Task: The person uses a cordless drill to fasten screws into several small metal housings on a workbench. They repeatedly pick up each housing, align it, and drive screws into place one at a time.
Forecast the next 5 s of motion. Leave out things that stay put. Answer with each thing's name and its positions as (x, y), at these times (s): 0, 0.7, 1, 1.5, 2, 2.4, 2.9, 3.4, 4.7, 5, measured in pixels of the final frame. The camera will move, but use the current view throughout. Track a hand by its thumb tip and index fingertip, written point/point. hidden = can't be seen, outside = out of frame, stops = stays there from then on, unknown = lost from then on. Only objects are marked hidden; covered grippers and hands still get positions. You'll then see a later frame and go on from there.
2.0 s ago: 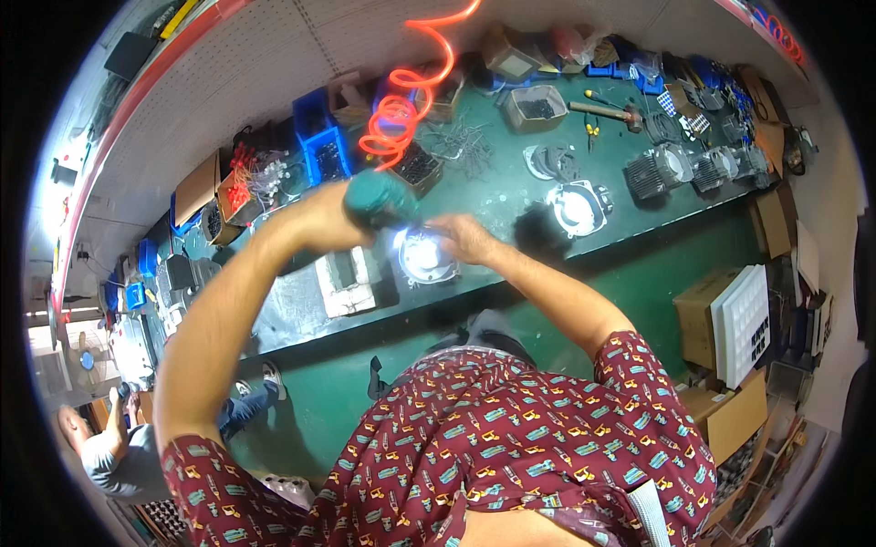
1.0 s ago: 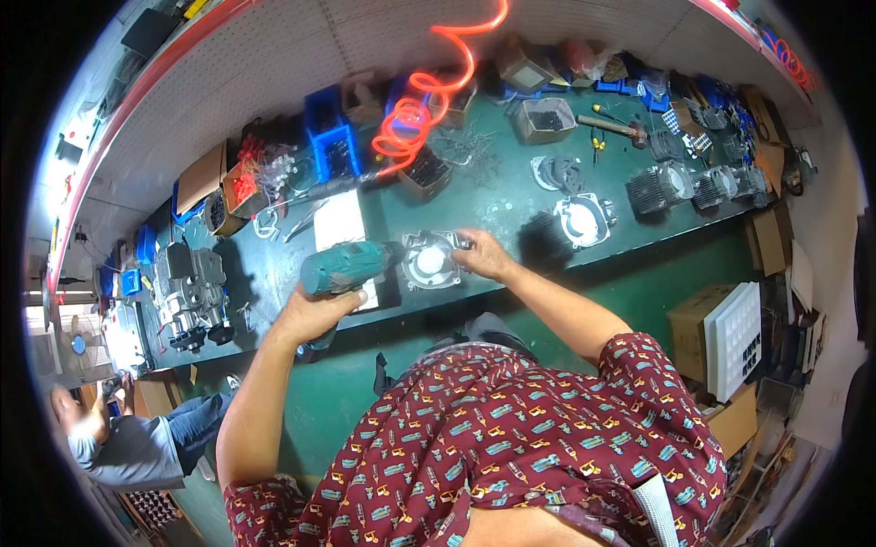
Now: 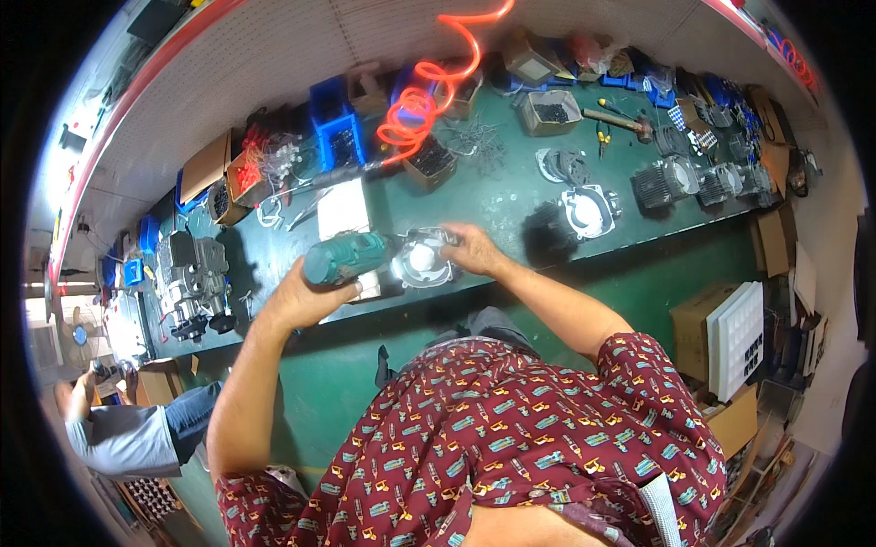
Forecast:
teal cordless drill: (345, 258) (331, 278) (328, 285) (320, 302) (309, 334) (350, 292) (349, 302) (358, 257) (350, 265) (350, 265)
finned metal housing: (424, 258) (416, 270) (417, 270) (415, 270) (453, 163) outside (534, 59) (448, 213) (429, 235) (432, 236)
left hand: (358, 291)/(356, 260) (344, 309)/(341, 281) (342, 314)/(339, 287) (335, 330)/(331, 300) (329, 352)/(324, 341) (369, 313)/(365, 298) (365, 321)/(363, 299) (353, 282)/(336, 263) (431, 224)/(424, 225) (426, 225)/(420, 227)
right hand: (443, 252)/(432, 236) (432, 264)/(422, 248) (430, 266)/(422, 247) (428, 265)/(421, 248) (471, 161)/(485, 124) (513, 66)/(506, 54) (511, 102)/(506, 78) (472, 201)/(484, 201) (439, 240)/(456, 229) (436, 245)/(454, 236)

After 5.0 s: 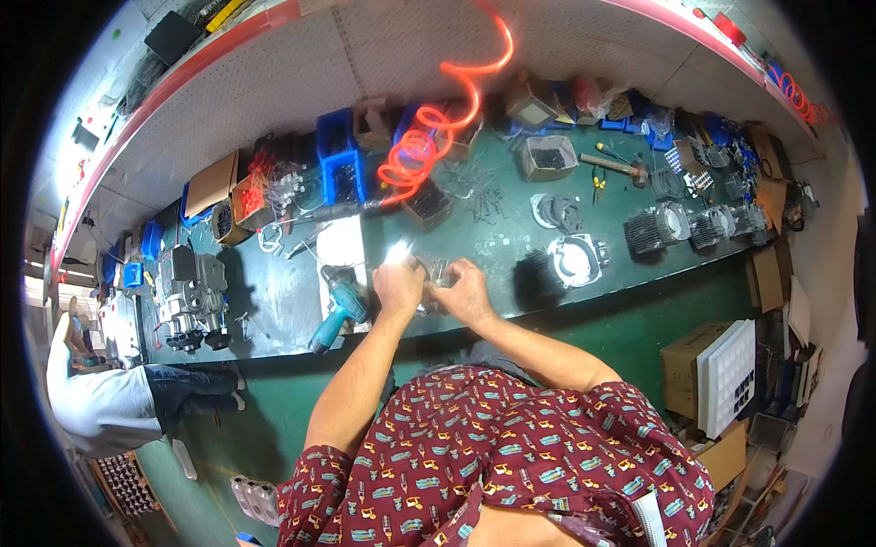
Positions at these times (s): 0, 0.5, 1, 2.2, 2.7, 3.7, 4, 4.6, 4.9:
teal cordless drill: (345, 299) (345, 299) (345, 299) (310, 358) (326, 345) (314, 318) (313, 324) (345, 299) (344, 300)
finned metal housing: (424, 278) (420, 285) (421, 286) (410, 296) stops
left hand: (419, 267)/(413, 268) (419, 277)/(414, 276) (418, 277)/(411, 279) (338, 369)/(336, 358) (354, 357)/(353, 352) (336, 341)/(336, 333) (334, 347)/(335, 338) (344, 323)/(327, 299) (400, 292)/(395, 288)
right hand: (427, 287)/(445, 279) (427, 295)/(443, 286) (430, 293)/(444, 282) (428, 282)/(424, 262) stops

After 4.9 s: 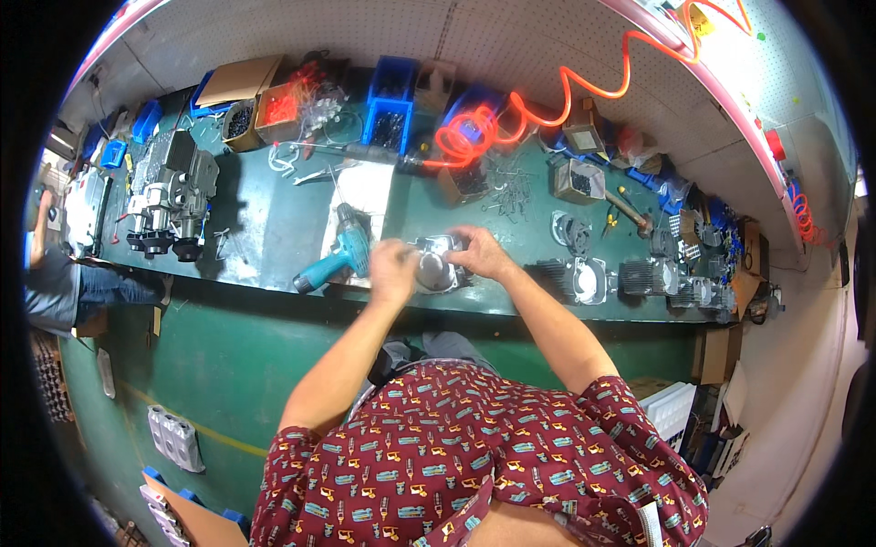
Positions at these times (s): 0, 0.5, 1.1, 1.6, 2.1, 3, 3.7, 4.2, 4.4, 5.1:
teal cordless drill: (350, 246) (350, 246) (350, 246) (350, 246) (350, 246) (347, 253) (338, 236) (358, 268) (365, 269) (289, 259)
finned metal housing: (437, 264) (435, 260) (423, 264) (428, 266) (468, 260) stops
left hand: (415, 256)/(412, 251) (429, 254)/(424, 251) (416, 257)/(411, 255) (409, 251)/(402, 256) (456, 269)/(424, 243) (350, 290)/(336, 254) (339, 258)/(327, 231) (390, 287)/(384, 269) (399, 285)/(392, 271) (309, 271)/(318, 272)
right hand: (446, 258)/(445, 236) (442, 258)/(442, 236) (430, 266)/(431, 240) (437, 264)/(438, 238) (488, 250)/(483, 233) (463, 186)/(458, 182) (513, 218)/(514, 211) (517, 204)/(513, 195) (516, 200)/(511, 191) (407, 180)/(399, 168)

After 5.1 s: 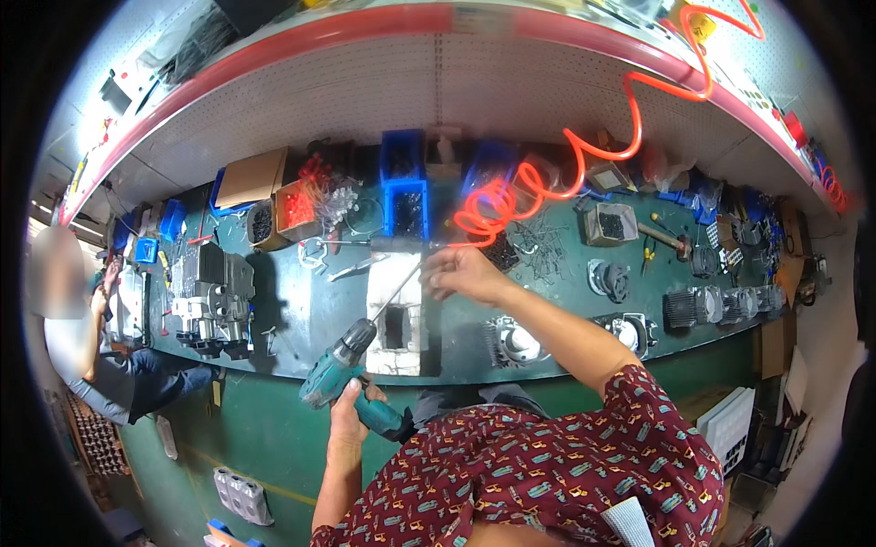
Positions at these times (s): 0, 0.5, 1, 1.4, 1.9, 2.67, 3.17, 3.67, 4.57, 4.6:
teal cordless drill: (334, 372) (296, 370) (294, 359) (292, 356) (295, 335) (384, 331) (418, 339) (409, 331) (412, 321) (412, 321)
left hand: (354, 381)/(363, 376) (319, 386)/(333, 385) (318, 376)/(332, 374) (315, 373)/(329, 370) (316, 352)/(330, 348) (400, 352)/(406, 344) (432, 359)/(436, 350) (424, 355)/(427, 344) (427, 348)/(427, 334) (429, 348)/(428, 334)
right hand: (432, 280)/(422, 266) (420, 228)/(420, 228) (426, 229)/(428, 231) (420, 213)/(423, 209) (437, 219)/(436, 214) (560, 275)/(560, 268) (590, 287)/(586, 276) (588, 296)/(581, 287) (582, 292)/(578, 293) (583, 292)/(578, 294)

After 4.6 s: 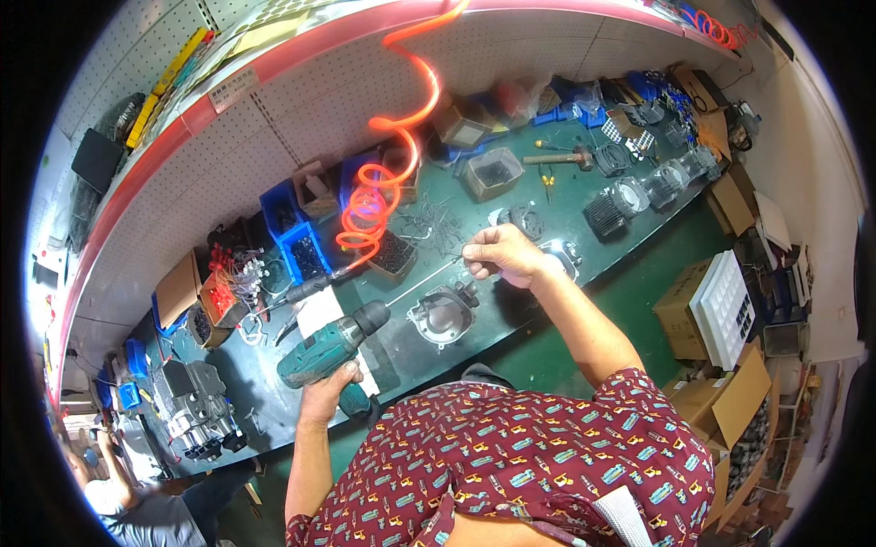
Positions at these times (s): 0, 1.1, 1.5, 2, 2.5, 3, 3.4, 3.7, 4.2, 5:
teal cordless drill: (323, 351) (328, 354) (330, 355) (337, 352) (349, 353) (356, 353) (345, 356) (336, 365) (330, 372) (355, 384)
left hand: (354, 367)/(351, 355) (359, 369)/(358, 358) (360, 369)/(360, 360) (365, 366)/(368, 355) (378, 364)/(378, 354) (385, 366)/(385, 357) (373, 372)/(376, 363) (364, 379)/(368, 370) (356, 388)/(357, 376) (389, 392)/(382, 379)
right hand: (466, 251)/(466, 254) (460, 249)/(458, 253) (454, 247)/(451, 252) (458, 241)/(454, 242) (495, 236)/(486, 244) (502, 243)/(488, 236) (491, 257)/(483, 248) (480, 266)/(473, 257) (473, 274)/(468, 273) (480, 263)/(472, 264)

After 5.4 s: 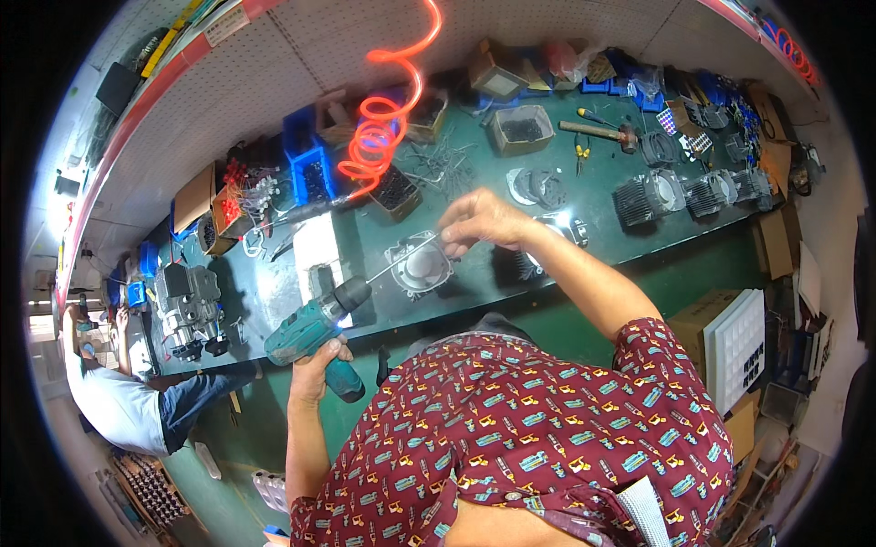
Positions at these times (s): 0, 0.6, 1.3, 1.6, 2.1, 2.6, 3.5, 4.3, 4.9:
teal cordless drill: (308, 330) (304, 334) (314, 301) (324, 282) (356, 228) (352, 223) (348, 231) (386, 267) (346, 339)
left hand: (337, 343)/(336, 330) (332, 349)/(329, 335) (330, 320)/(325, 302) (333, 306)/(326, 288) (357, 264)/(366, 237) (360, 262)/(373, 235) (345, 267)/(363, 239) (413, 295)/(408, 272) (370, 352)/(365, 339)
right hand: (446, 234)/(441, 230) (428, 254)/(418, 249) (434, 241)/(430, 232) (435, 250)/(436, 225) (431, 254)/(427, 233) (430, 257)/(426, 236) (430, 259)/(424, 237) (481, 268)/(486, 247) (517, 158)/(519, 152)

